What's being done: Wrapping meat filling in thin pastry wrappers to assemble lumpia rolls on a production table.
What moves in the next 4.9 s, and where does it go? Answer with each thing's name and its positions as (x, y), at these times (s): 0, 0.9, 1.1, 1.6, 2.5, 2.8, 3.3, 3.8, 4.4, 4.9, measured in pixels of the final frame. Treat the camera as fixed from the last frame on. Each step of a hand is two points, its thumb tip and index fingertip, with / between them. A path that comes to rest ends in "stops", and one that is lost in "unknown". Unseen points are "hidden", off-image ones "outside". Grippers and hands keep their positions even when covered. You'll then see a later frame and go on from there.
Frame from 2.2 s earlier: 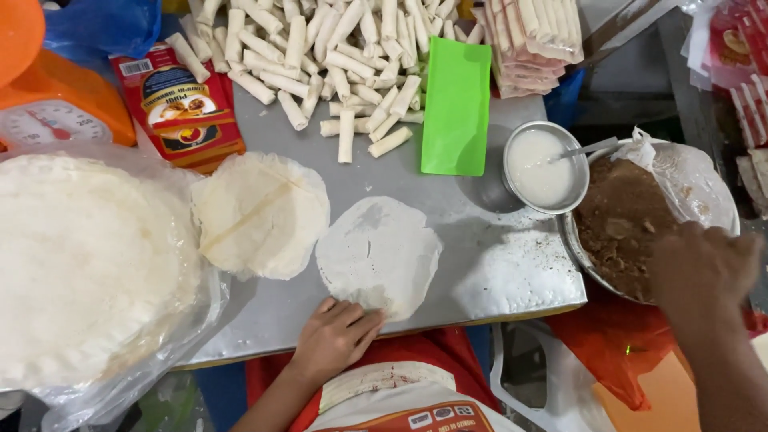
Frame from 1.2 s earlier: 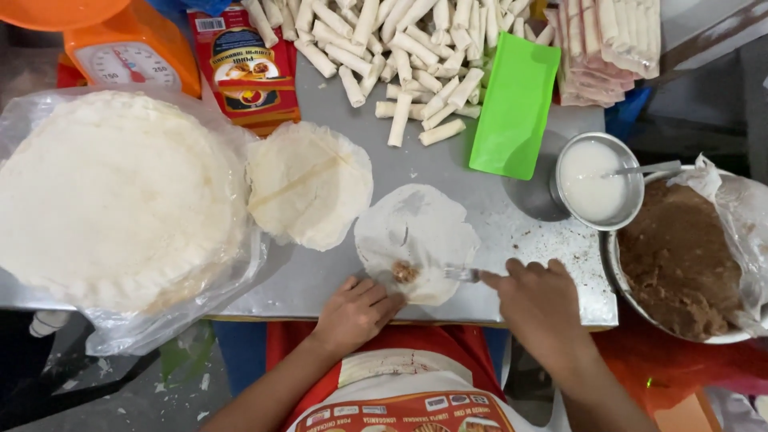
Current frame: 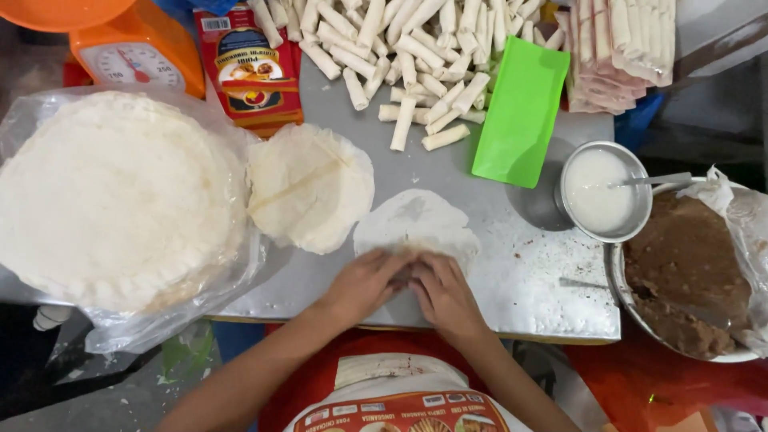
lumpia wrapper / roll: (415, 230) (417, 235) (417, 248) (410, 246) (413, 232) (414, 228) (418, 208) (416, 299) (430, 296) (441, 294)
thin stack of pastry wrappers: (310, 188) (310, 188) (310, 188) (310, 188) (310, 188) (310, 188) (310, 188) (310, 188) (358, 221) (429, 246)
left hand: (394, 283)/(414, 251) (376, 255)/(381, 251) (366, 275)/(380, 265) (397, 293)/(410, 268) (410, 254)/(413, 249) (404, 221)/(405, 222) (411, 217)/(417, 214) (380, 314)/(389, 297) (310, 250)/(340, 244) (389, 275)/(387, 250)
right hand: (408, 282)/(412, 273) (455, 267)/(448, 258) (460, 302)/(436, 264) (418, 299)/(410, 268) (418, 257)/(419, 253) (431, 227)/(425, 226) (430, 215)/(423, 213) (440, 282)/(430, 282) (401, 258)/(395, 255) (412, 285)/(410, 271)

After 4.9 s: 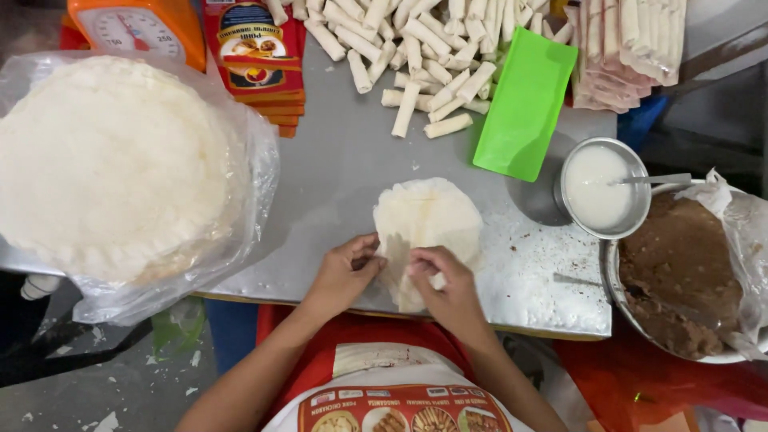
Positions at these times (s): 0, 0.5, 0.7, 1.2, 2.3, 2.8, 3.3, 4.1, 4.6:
thin stack of pastry wrappers: (427, 234) (425, 233) (427, 232) (428, 236) (309, 177) (298, 154) stops
lumpia wrapper / roll: hidden hidden hidden hidden (522, 250) (474, 234) (436, 230) (427, 233) (407, 219)
left hand: (386, 261)/(386, 237) (384, 253)/(383, 235) (381, 241)/(385, 237) (397, 256)/(403, 255) (267, 187)/(265, 149) (420, 233)/(447, 229) (387, 230)/(408, 226) (414, 264)/(403, 256) (388, 256)/(360, 197)
right hand: (409, 272)/(408, 258) (407, 260)/(411, 252) (404, 259)/(403, 247) (407, 257)/(406, 250) (537, 236)/(548, 231) (560, 266)/(532, 255) (598, 206)/(612, 189) (587, 189)/(593, 173) (404, 217)/(421, 179)

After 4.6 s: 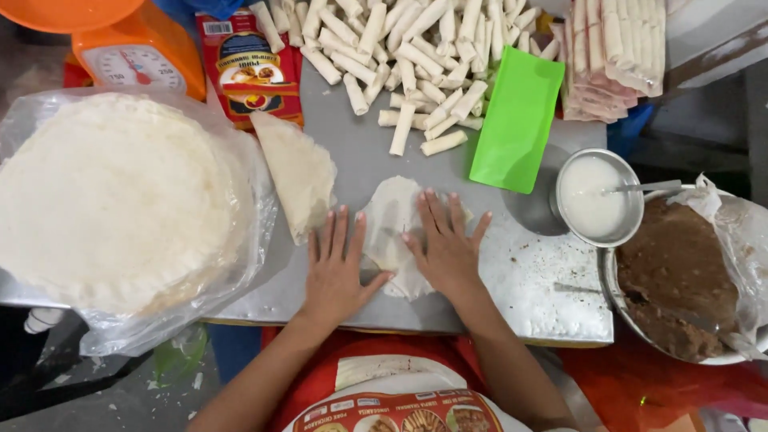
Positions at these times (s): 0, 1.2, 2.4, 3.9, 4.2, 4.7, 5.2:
metal fork: (578, 289) hidden (427, 260) (577, 287) stops
lumpia wrapper / roll: (400, 234) (400, 234) (400, 234) (400, 234) (400, 234) (413, 238) (428, 220)
dollop of meat filling: hidden hidden (394, 261) (411, 264) (411, 264) (411, 264) hidden
left hand: (392, 275)/(363, 217) (398, 291)/(405, 280) (395, 288)/(399, 290) (395, 290)/(402, 289) (397, 290)/(403, 289) (397, 291)/(404, 286) (410, 230)/(413, 215)
right hand: (407, 235)/(423, 198) (724, 331)/(726, 319) (466, 265)/(436, 260) (525, 263)/(501, 247) (534, 261)/(510, 256) (427, 300)/(441, 248) (459, 253)/(454, 236)

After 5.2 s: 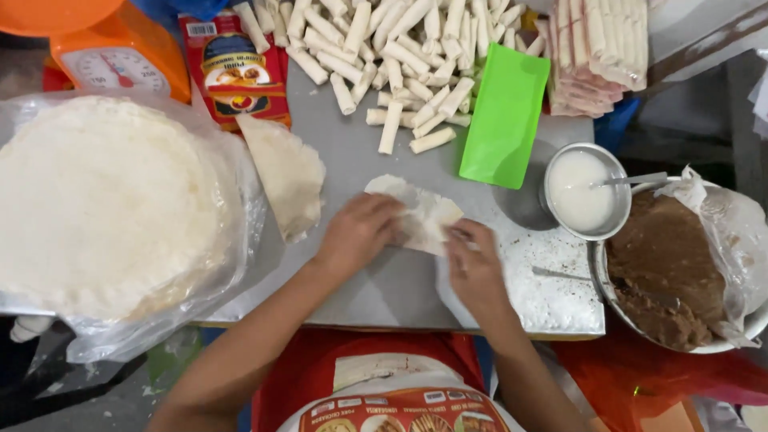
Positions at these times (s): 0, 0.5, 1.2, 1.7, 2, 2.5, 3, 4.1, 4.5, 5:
lumpia wrapper / roll: (416, 216) (406, 218) (405, 229) (400, 236) (401, 242) (398, 238) (400, 239) (390, 281) (381, 260) (397, 275)
left hand: (397, 226)/(401, 211) (392, 252)/(395, 238) (374, 255)/(372, 251) (384, 279)/(395, 262) (387, 257)/(391, 253) (393, 246)/(391, 245) (398, 240)/(396, 234) (375, 309)/(388, 270) (382, 272)/(385, 249) (387, 280)/(375, 229)
right hand: (447, 247)/(442, 231) (438, 253)/(426, 241) (455, 264)/(441, 249) (402, 285)/(400, 263) (410, 260)/(402, 260) (408, 246)/(409, 248) (405, 239)/(404, 234) (413, 269)/(401, 262) (400, 296)/(386, 267) (405, 284)/(424, 214)

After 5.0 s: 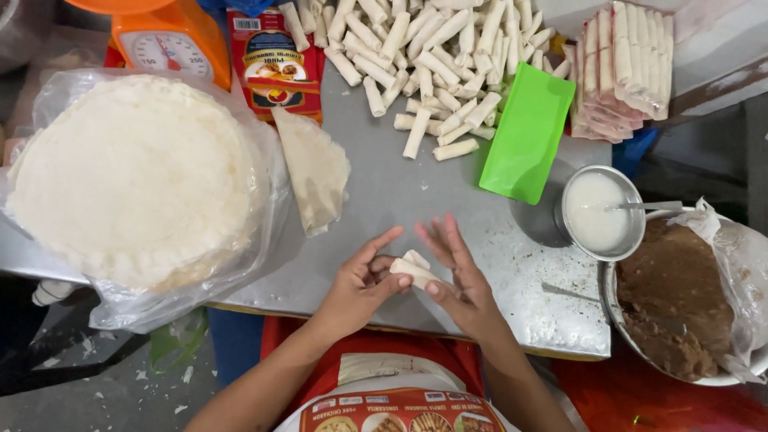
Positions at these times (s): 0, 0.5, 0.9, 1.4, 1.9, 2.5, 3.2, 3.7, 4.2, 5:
thin stack of pastry wrappers: (314, 169) (314, 169) (314, 169) (400, 211) (422, 252) (422, 256) (349, 202) (317, 158) stops
lumpia wrapper / roll: (414, 275) (395, 268) (397, 302) hidden hidden hidden hidden hidden hidden hidden
lumpia wrapper / roll: hidden hidden hidden hidden hidden hidden (516, 252) (447, 277) (451, 249) (430, 253)
left hand: (406, 278)/(397, 228) (409, 277)/(404, 268) (372, 250)/(371, 235) (384, 218)/(395, 210) (402, 251)/(404, 252) (389, 257)/(380, 250) (301, 176)/(308, 173) (424, 260)/(444, 252) (432, 266)/(441, 258) (407, 303)/(416, 296)
right hand: (425, 282)/(448, 216) (407, 290)/(415, 251) (402, 313)/(387, 302) (425, 250)/(454, 201) (461, 250)/(458, 226) (445, 261)/(450, 264) (552, 253)/(544, 271) (493, 285)/(485, 264) (583, 243)/(607, 216) (424, 245)/(442, 211)

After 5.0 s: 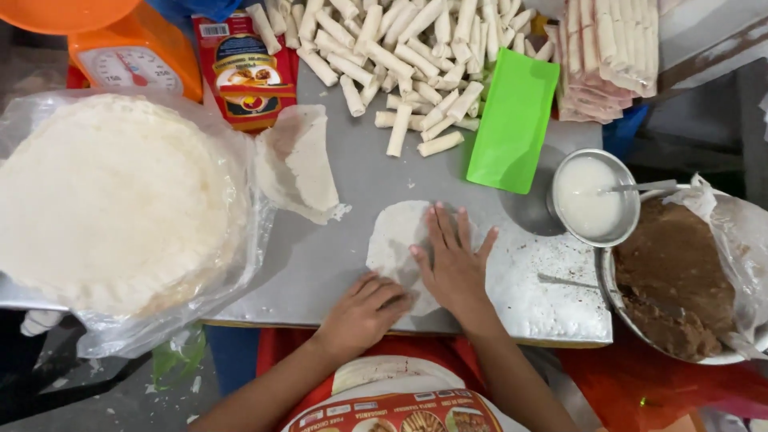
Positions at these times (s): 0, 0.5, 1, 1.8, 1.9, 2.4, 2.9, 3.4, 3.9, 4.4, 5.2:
metal fork: (566, 282) (566, 282) (579, 279) (597, 274) (503, 279) (447, 281) (500, 257) (569, 286) stops
lumpia wrapper / roll: (414, 252) (414, 252) (414, 252) (414, 252) (414, 252) (414, 252) (414, 252) (436, 240) (429, 237) (426, 232) (409, 254)
dollop of meat filling: hidden hidden hidden (556, 267) (465, 271) (406, 275) (409, 276) hidden hidden hidden hidden
left hand: (400, 307)/(409, 299) (406, 306)/(411, 303) (398, 304)/(414, 305) (413, 321)/(411, 302) (410, 319)/(408, 303) (408, 305)/(405, 305) (406, 306)/(406, 304) (424, 260)/(428, 240) (414, 267)/(416, 258) (397, 247)/(395, 243) (395, 278)/(399, 274)
right hand: (414, 246)/(431, 209) (411, 266)/(419, 227) (682, 338)/(693, 335) (654, 309)/(616, 279) (563, 314)/(512, 278) (488, 299)/(454, 287) (536, 286)/(522, 276) (490, 266)/(502, 244) (450, 281)/(438, 266) (444, 271)/(439, 263) (419, 285)/(412, 278)

